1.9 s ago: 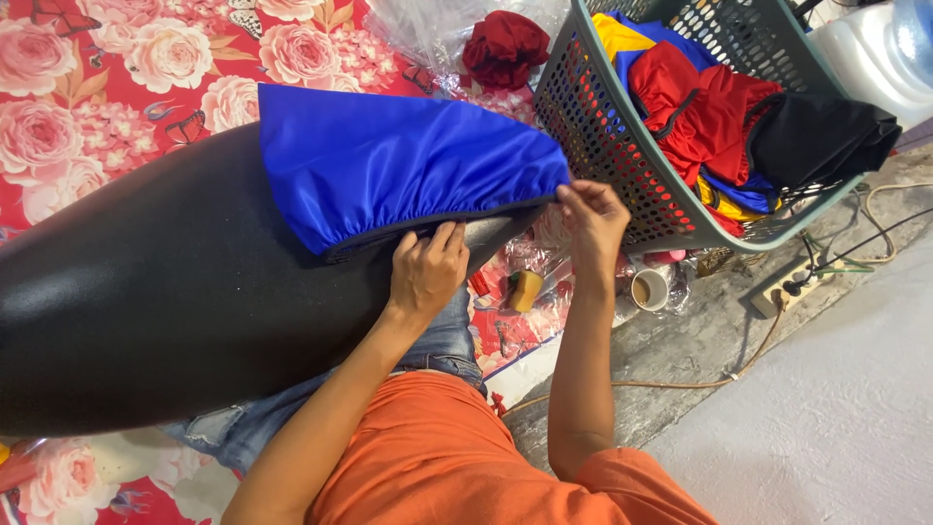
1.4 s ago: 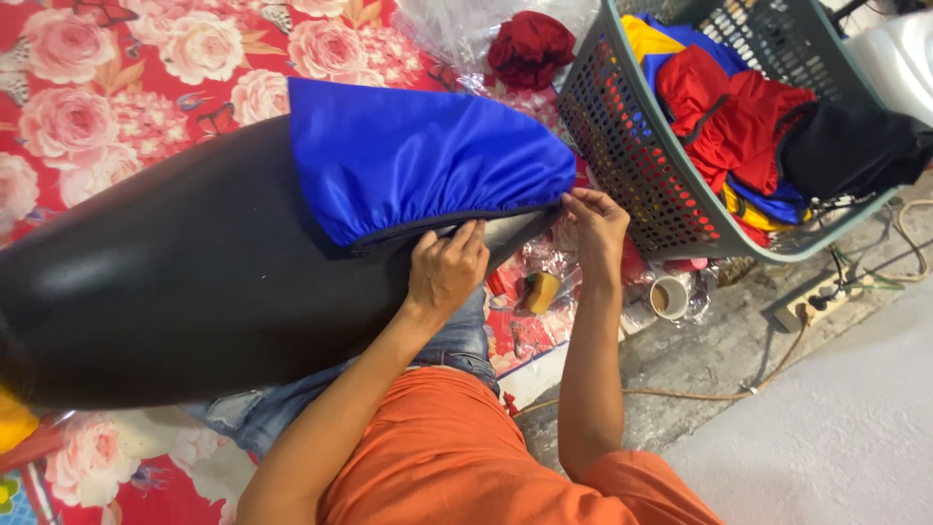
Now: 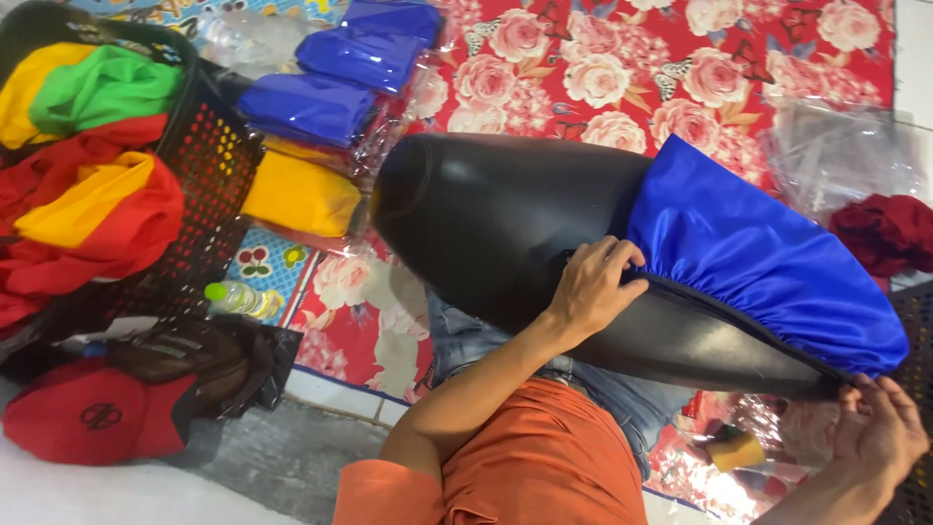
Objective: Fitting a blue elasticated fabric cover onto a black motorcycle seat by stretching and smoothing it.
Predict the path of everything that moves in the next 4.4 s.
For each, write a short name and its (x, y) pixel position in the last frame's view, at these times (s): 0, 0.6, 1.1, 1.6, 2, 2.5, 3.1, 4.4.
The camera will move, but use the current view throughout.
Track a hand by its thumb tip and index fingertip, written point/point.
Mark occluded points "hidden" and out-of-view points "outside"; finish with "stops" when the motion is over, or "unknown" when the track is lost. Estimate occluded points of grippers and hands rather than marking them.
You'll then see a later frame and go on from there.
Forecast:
blue elasticated fabric seat cover: (751, 262) (651, 236) (649, 243) (642, 243) (638, 241) (646, 229) (616, 256) (607, 267)
left hand: (637, 277)/(635, 266) (570, 318)/(559, 309) (556, 152)/(552, 149) (545, 169)/(543, 163) (536, 162)/(539, 154) (568, 118)/(576, 125) (513, 236)/(508, 251) (543, 301)/(543, 322)
right hand: (856, 379)/(879, 380) (803, 294)/(821, 287) (802, 297)/(818, 292) (801, 299)/(820, 290) (804, 304)/(821, 291) (797, 355)/(808, 339) (609, 409)/(622, 386) (602, 404)/(578, 358)

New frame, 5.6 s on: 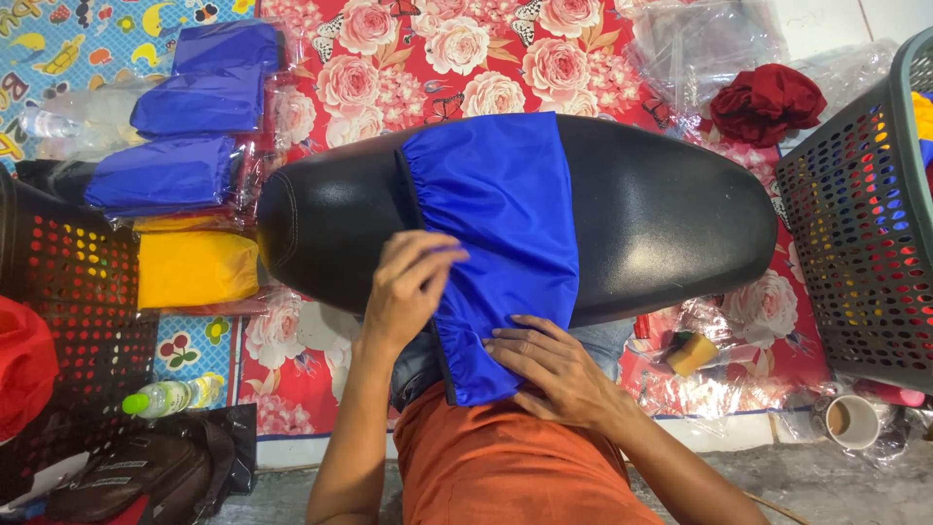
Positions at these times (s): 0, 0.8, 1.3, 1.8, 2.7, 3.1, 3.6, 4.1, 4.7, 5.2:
blue elasticated fabric seat cover: (496, 248) (491, 201) stops
left hand: (448, 254)/(461, 254) (457, 261)/(445, 271) (454, 251)/(445, 264) (445, 250)/(434, 235) (443, 247)/(430, 230) (447, 248)/(430, 233) (481, 235)/(482, 216) (467, 225)/(480, 190) (461, 226)/(475, 210) (459, 221)/(471, 207)
right hand: (503, 391)/(484, 353) (481, 203)/(490, 189) (461, 183)/(476, 202) (465, 190)/(473, 198) (456, 175)/(470, 162) (451, 176)/(471, 173) (455, 179)/(471, 171) (466, 187)/(472, 172) (460, 173)/(476, 170) (473, 256)/(484, 227)

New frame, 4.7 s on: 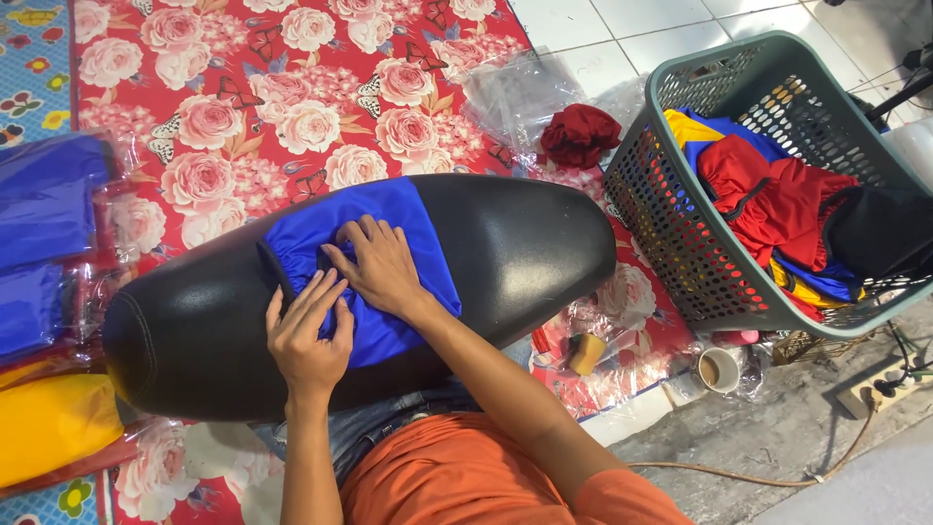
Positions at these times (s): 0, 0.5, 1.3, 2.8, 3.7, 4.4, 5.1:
blue elasticated fabric seat cover: (364, 265) (359, 267) (374, 283) (407, 294) (401, 294) stops
left hand: (339, 299)/(348, 280) (336, 295)/(343, 278) (371, 399)/(344, 330) (359, 285)/(347, 271) (359, 287)/(344, 280) (356, 284)/(345, 277) (350, 282)/(345, 275)
right hand: (327, 249)/(343, 242) (356, 325)/(360, 295) (444, 315)/(432, 310) (464, 271)/(493, 253) (462, 260)/(481, 247) (386, 314)/(379, 267) (426, 258)/(433, 219)

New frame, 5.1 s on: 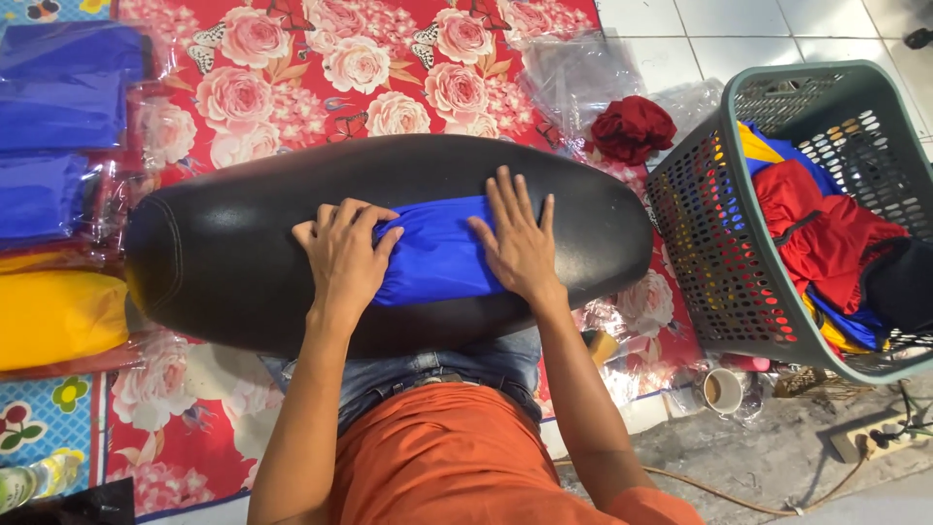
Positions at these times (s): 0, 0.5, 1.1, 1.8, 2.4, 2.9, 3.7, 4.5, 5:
blue elasticated fabric seat cover: (437, 251) (444, 248) (449, 246) (448, 245) (454, 226) (450, 239) (456, 241) (460, 255) (462, 265)
left hand: (394, 229)/(390, 221) (395, 228)/(389, 222) (401, 218)/(390, 217) (404, 250)/(383, 223) (499, 290)/(506, 288) (443, 304)/(429, 275) (466, 285)/(431, 262) (372, 187)/(383, 196) (386, 187)/(389, 193)
right hand: (472, 220)/(486, 181) (507, 203)/(503, 186) (429, 270)/(435, 214) (453, 254)/(453, 233) (494, 260)/(458, 259) (485, 260)/(470, 252) (470, 285)/(481, 280) (489, 309)/(494, 289) (483, 307)/(498, 283)

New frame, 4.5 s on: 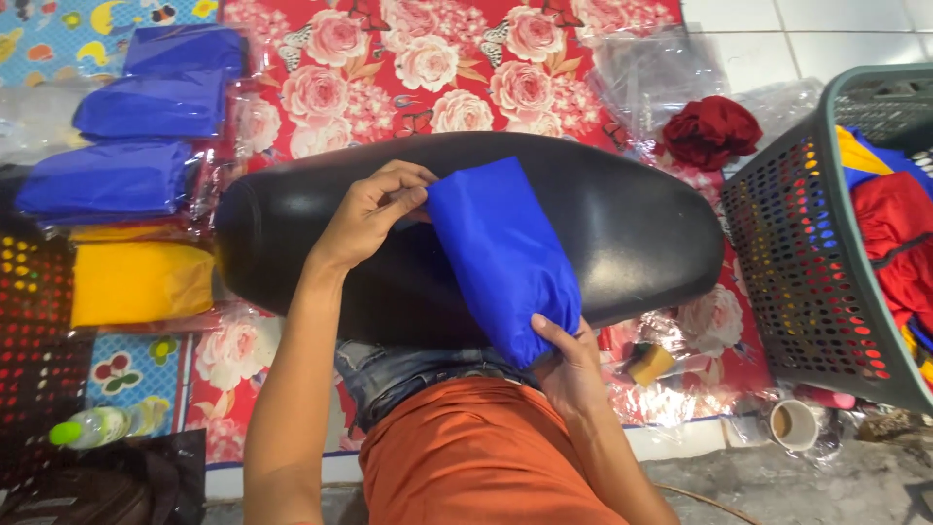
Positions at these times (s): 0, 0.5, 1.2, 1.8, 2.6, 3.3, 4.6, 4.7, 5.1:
blue elasticated fabric seat cover: (506, 260) (507, 271) (505, 245) (500, 217) (481, 207) (485, 200) (477, 251) (475, 259) (475, 259)
left hand: (426, 188)/(436, 197) (440, 189)/(443, 195) (454, 203)/(445, 201) (492, 271)/(470, 265) (538, 245)/(548, 225) (530, 252)/(516, 243) (551, 278)/(548, 244) (556, 252)/(559, 216) (448, 91)/(437, 78)
right hand: (531, 316)/(538, 296) (526, 313)/(543, 290) (519, 290)/(533, 277) (517, 275)/(526, 255) (515, 271)/(544, 256) (474, 218)/(469, 200) (557, 148)/(557, 144) (555, 151)/(555, 148) (563, 169)/(560, 158)

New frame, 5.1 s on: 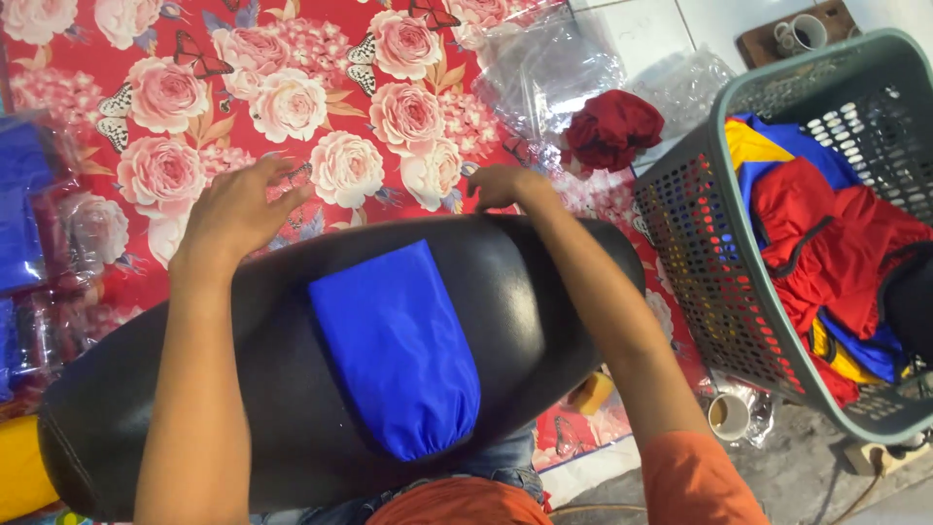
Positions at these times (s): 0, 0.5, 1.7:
left hand: (310, 196)/(295, 172) (301, 202)/(295, 189) (318, 192)/(308, 189)
right hand: (477, 207)/(472, 191) (548, 118)/(562, 115) (535, 49)/(542, 58)

